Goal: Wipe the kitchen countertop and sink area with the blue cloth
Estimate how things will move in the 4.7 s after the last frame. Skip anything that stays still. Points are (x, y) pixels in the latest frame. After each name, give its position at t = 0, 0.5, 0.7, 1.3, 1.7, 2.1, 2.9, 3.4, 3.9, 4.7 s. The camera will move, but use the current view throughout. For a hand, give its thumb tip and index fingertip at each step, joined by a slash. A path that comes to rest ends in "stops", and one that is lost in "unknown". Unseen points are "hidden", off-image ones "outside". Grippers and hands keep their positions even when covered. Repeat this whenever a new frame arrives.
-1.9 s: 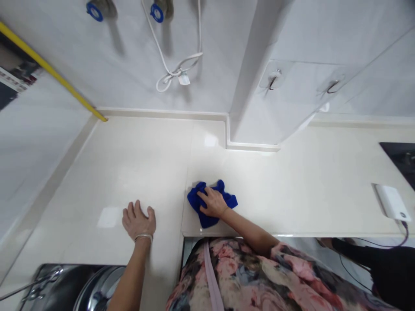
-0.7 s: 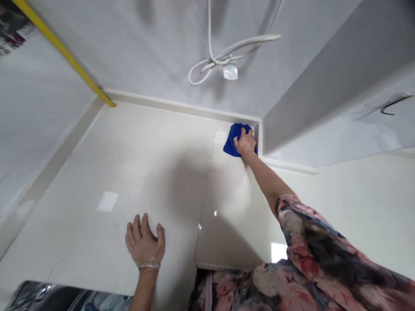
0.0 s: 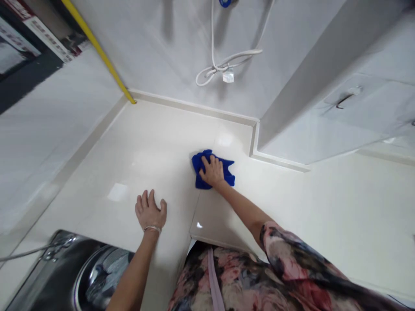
blue cloth: (211, 169) (214, 220) (223, 224) (226, 232) (182, 233) (130, 234) (83, 205) (95, 216) (127, 237) (90, 208)
left hand: (162, 200)/(152, 191) (160, 200)/(153, 190) (159, 201)/(153, 192) (155, 297)/(167, 276) outside outside outside outside outside outside
right hand: (201, 169)/(203, 157) (204, 227)/(200, 211) (212, 231)/(208, 214) (216, 234)/(209, 219) (172, 245)/(162, 232) (119, 252)/(105, 243) (65, 223)/(56, 216) (87, 237)/(79, 236) (132, 254)/(122, 257) (76, 225)/(59, 219)

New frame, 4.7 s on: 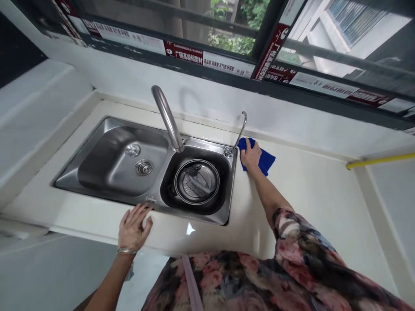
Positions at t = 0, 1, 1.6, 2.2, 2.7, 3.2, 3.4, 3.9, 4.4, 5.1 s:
blue cloth: (255, 156) (245, 175) (250, 169) (251, 168) (250, 168) (250, 168) (249, 168) (253, 165) (243, 154) (240, 166)
right hand: (244, 151)/(247, 140) (227, 184)/(227, 180) (242, 165)/(236, 153) (235, 161)/(234, 157) (236, 162)/(234, 158) (235, 162)/(234, 158) (236, 164)/(233, 158) (250, 152)/(251, 142) (236, 155)/(238, 146) (230, 168)/(233, 165)

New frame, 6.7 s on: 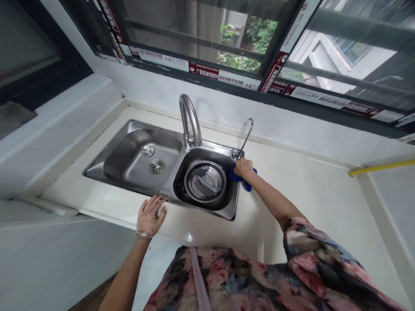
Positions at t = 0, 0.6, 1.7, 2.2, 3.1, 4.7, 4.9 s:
blue cloth: (242, 175) (245, 155) (246, 191) (254, 174) (251, 168) (244, 147) (274, 158)
right hand: (236, 168)/(238, 166) (244, 151)/(242, 145) (240, 194)/(237, 186) (248, 171)/(249, 166) (248, 169)/(243, 163) (239, 144)/(237, 139) (270, 153)/(272, 148)

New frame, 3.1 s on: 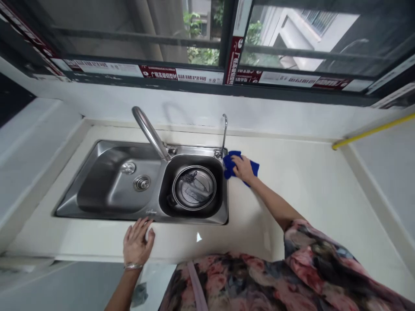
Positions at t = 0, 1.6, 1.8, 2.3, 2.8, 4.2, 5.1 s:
blue cloth: (239, 166) (228, 145) (260, 150) (244, 148) hidden (236, 184) (229, 226)
left hand: (151, 231)/(153, 220) (147, 233)/(151, 221) (148, 233)/(151, 222) (148, 233)/(152, 221) (146, 236)/(150, 225) (151, 232)/(154, 222) (154, 232)/(153, 230)
right hand: (235, 167)/(230, 162) (222, 143)/(220, 138) (255, 146)/(256, 140) (238, 145)/(239, 139) unknown

